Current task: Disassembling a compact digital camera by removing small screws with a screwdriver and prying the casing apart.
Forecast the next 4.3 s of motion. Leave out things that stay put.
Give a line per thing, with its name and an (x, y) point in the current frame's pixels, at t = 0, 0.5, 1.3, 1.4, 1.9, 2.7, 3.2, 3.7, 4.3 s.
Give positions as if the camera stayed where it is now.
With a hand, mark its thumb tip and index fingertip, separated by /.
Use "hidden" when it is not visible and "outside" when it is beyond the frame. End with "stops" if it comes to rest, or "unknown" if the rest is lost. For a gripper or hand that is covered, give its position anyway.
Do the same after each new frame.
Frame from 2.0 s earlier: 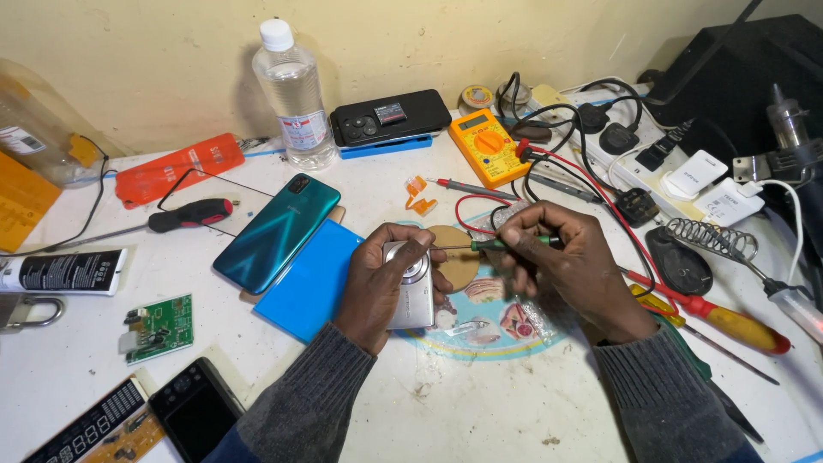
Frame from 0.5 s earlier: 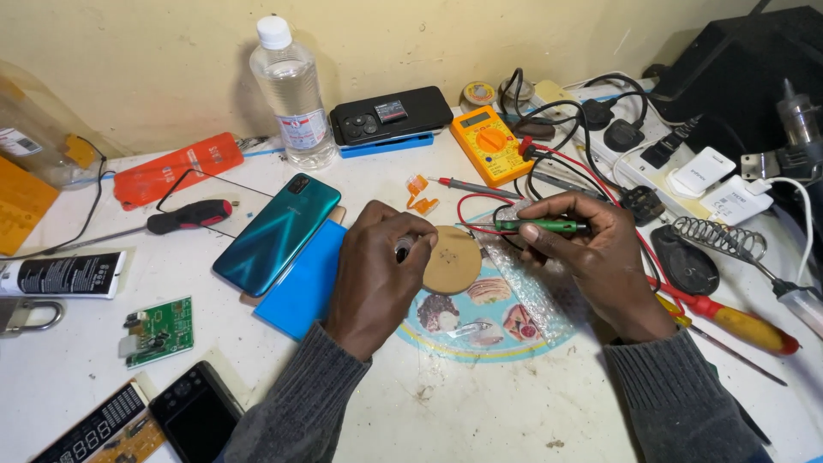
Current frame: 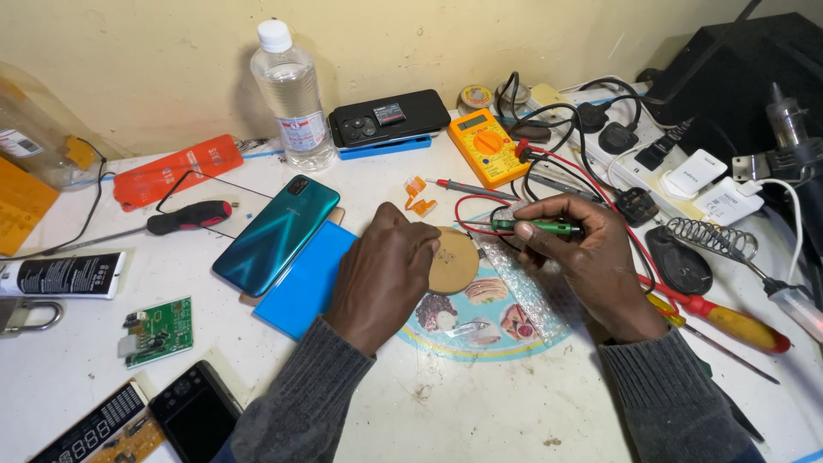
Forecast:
silver compact digital camera: (405, 270) (406, 283) (402, 288) (401, 288) (403, 288) (415, 292) stops
small green-handled screwdriver: (525, 226) (523, 228) (499, 253) (498, 253) (498, 252) (508, 249) (511, 248) stops
left hand: (425, 245)/(431, 237) (419, 226)/(431, 234) (413, 225)/(427, 244) (413, 226)/(427, 244) (416, 228)/(428, 245) (438, 242)/(438, 254) (436, 239)/(441, 250) stops
right hand: (516, 229)/(519, 211) (520, 236)/(526, 216) (500, 255)/(501, 244) (500, 255)/(500, 244) (499, 254)/(500, 245) (501, 262)/(497, 240) (513, 238)/(513, 233) (505, 248)/(506, 241) (505, 239)/(508, 224)

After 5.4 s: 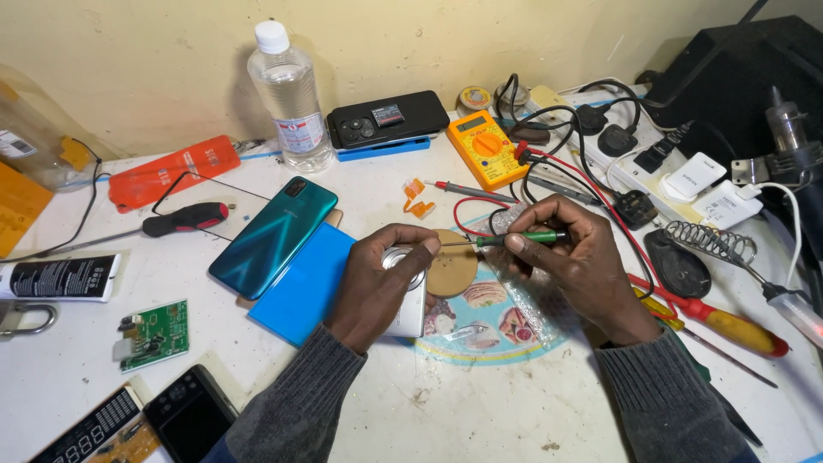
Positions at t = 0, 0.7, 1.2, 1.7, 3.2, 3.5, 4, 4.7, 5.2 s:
silver compact digital camera: (406, 291) (407, 277) (390, 277) (409, 265) (447, 243) (457, 254) (433, 224) (391, 213) (392, 215)
small green-handled screwdriver: (507, 239) (517, 235) (509, 229) (498, 246) (570, 241) (562, 257) (532, 254) (480, 266) (476, 266)
left hand: (429, 240)/(431, 242) (420, 256)/(434, 253) (415, 227)/(420, 226) (415, 228)/(418, 207) (455, 273)/(463, 207) (457, 280)/(471, 204) (424, 225)/(425, 197) (397, 204)/(395, 188) (399, 205)/(395, 191)
right hand: (507, 243)/(513, 229) (515, 235)/(523, 221) (516, 241)/(530, 231) (476, 258)/(470, 286) (503, 270)/(550, 281) (480, 282)/(539, 296) (480, 255)/(507, 273) (485, 276)/(492, 254) (483, 275)/(484, 253)

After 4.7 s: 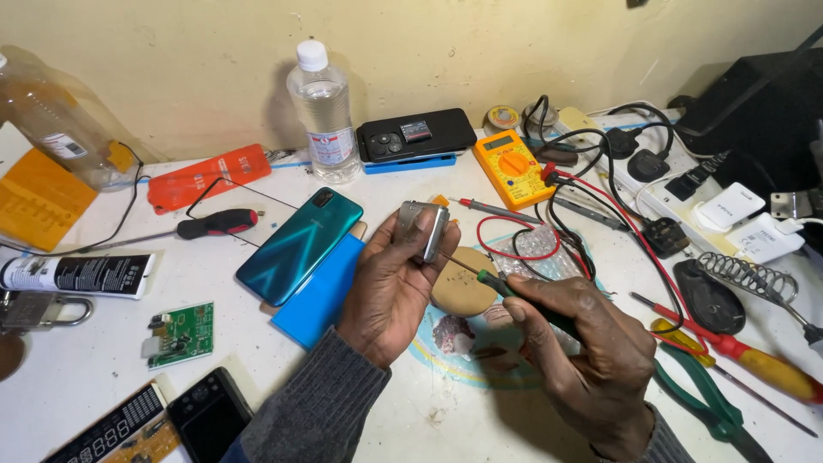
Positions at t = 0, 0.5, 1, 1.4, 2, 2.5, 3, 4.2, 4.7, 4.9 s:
small green-handled screwdriver: (511, 292) (506, 291) (507, 286) (515, 282) (517, 270) stops
left hand: (427, 223)/(425, 206) (429, 224)/(425, 209) (436, 227)/(400, 198) (442, 232)/(397, 206) (453, 239)/(385, 207) (448, 237)/(379, 207) stops
right hand: (515, 302)/(523, 281) (513, 300)/(515, 278) (512, 296)/(508, 275) (524, 283)/(512, 270) (525, 272)/(527, 251) (521, 281)/(528, 251) (527, 274)/(527, 263) (524, 278)/(528, 265) stops

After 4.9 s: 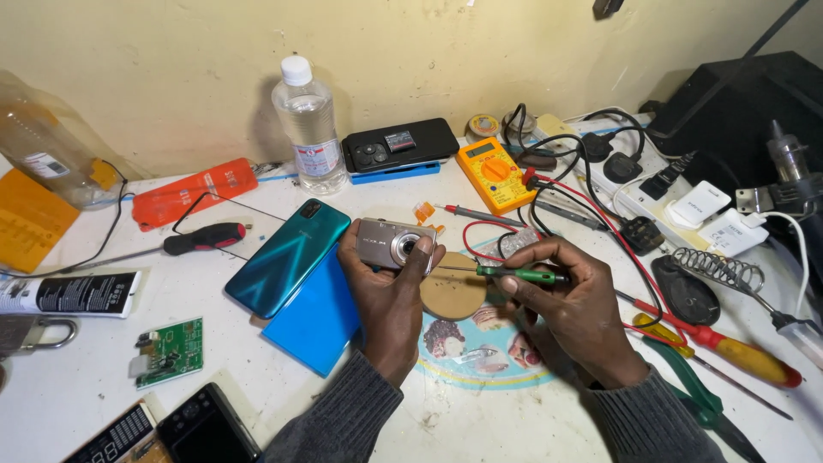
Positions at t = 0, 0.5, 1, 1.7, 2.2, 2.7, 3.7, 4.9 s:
silver compact digital camera: (395, 246) (409, 246) (417, 247) (389, 245) (400, 244) (402, 241) (397, 241) (391, 257)
small green-handled screwdriver: (504, 273) (530, 260) (537, 265) (543, 279) (524, 243) (495, 266) (493, 264) (502, 271)
left hand: (430, 240)/(359, 217) (432, 246)/(373, 216) (445, 253)/(380, 212) (412, 237)/(367, 212) (410, 225)/(404, 219) (410, 224)/(409, 218) (413, 227)/(397, 215) (431, 245)/(364, 224)
right hand: (506, 282)/(512, 261) (488, 270)/(503, 279) (452, 285)/(499, 295) (481, 253)/(512, 276) (527, 257)/(511, 242) (506, 278)/(505, 252) (504, 272)/(500, 250) (513, 267)/(507, 260)

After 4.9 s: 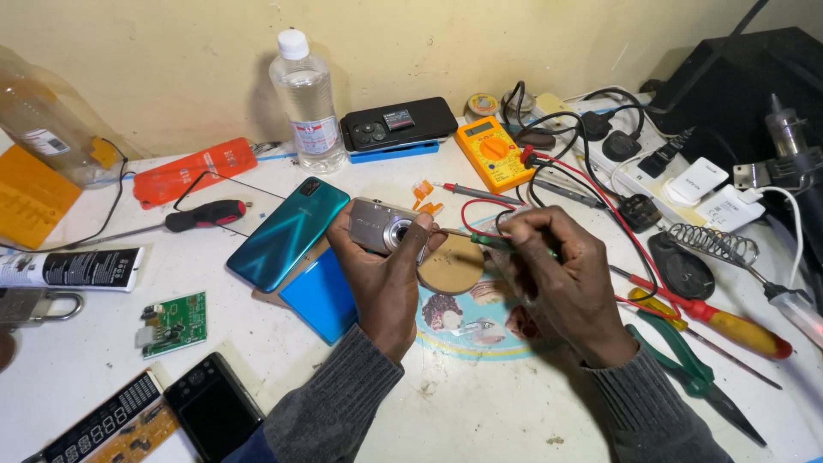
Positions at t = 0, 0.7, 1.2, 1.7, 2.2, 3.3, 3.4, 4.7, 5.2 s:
silver compact digital camera: (390, 230) (393, 239) (395, 238) (395, 241) (394, 241) (413, 235) (414, 235) (398, 237) (418, 250)
small green-handled screwdriver: (499, 243) (504, 245) (503, 247) (504, 251) (504, 250) (538, 214) (536, 213) (512, 231) (552, 221)
left hand: (429, 216)/(364, 199) (433, 220)/(362, 205) (434, 222)/(360, 206) (434, 225)/(360, 207) (434, 225)/(358, 207) (456, 236)/(384, 194) (459, 239)/(386, 195) (403, 202)/(386, 184) (406, 202)/(418, 194)
right hand: (510, 238)/(504, 233) (504, 242)/(505, 232) (506, 243)/(508, 231) (506, 245)/(506, 232) (509, 243)/(506, 237) (464, 251)/(510, 255) (464, 249)/(510, 252) (470, 254)/(478, 259) (493, 237)/(524, 259)

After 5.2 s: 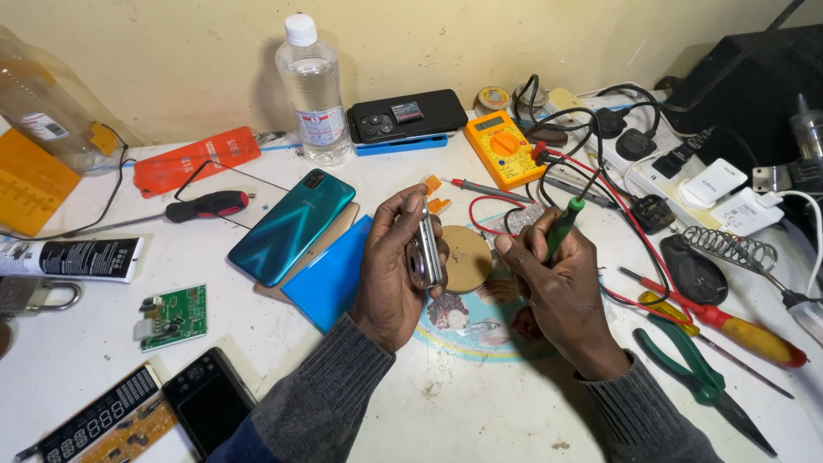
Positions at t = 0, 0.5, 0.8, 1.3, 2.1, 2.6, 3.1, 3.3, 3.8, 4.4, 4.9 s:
silver compact digital camera: (426, 247) (420, 247) (434, 245) (437, 250) (442, 236) (432, 246) (420, 248) (413, 243) (424, 244) (431, 254) (426, 258)
small green-handled screwdriver: (566, 221) (556, 220) (555, 220) (554, 222) (558, 220) (552, 222) (552, 223) (552, 222) (528, 204) (527, 210) (525, 226)
left hand: (415, 198)/(426, 189) (409, 195)/(439, 186) (454, 241)/(444, 181) (461, 260)/(444, 181) (474, 261)/(438, 182) (460, 229)/(456, 202) (432, 218)/(457, 203) (424, 213)/(460, 201) (403, 196)/(466, 199) (458, 273)/(456, 248) (444, 263)/(442, 250)
right hand: (503, 236)/(536, 259) (494, 238)/(528, 261) (496, 238)/(528, 260) (493, 239)/(526, 261) (495, 240)/(529, 260) (494, 243)/(528, 263) (496, 242)/(528, 261) (496, 243)/(526, 260) (559, 215)/(527, 220) (551, 224)/(528, 219) (533, 238)/(533, 217)

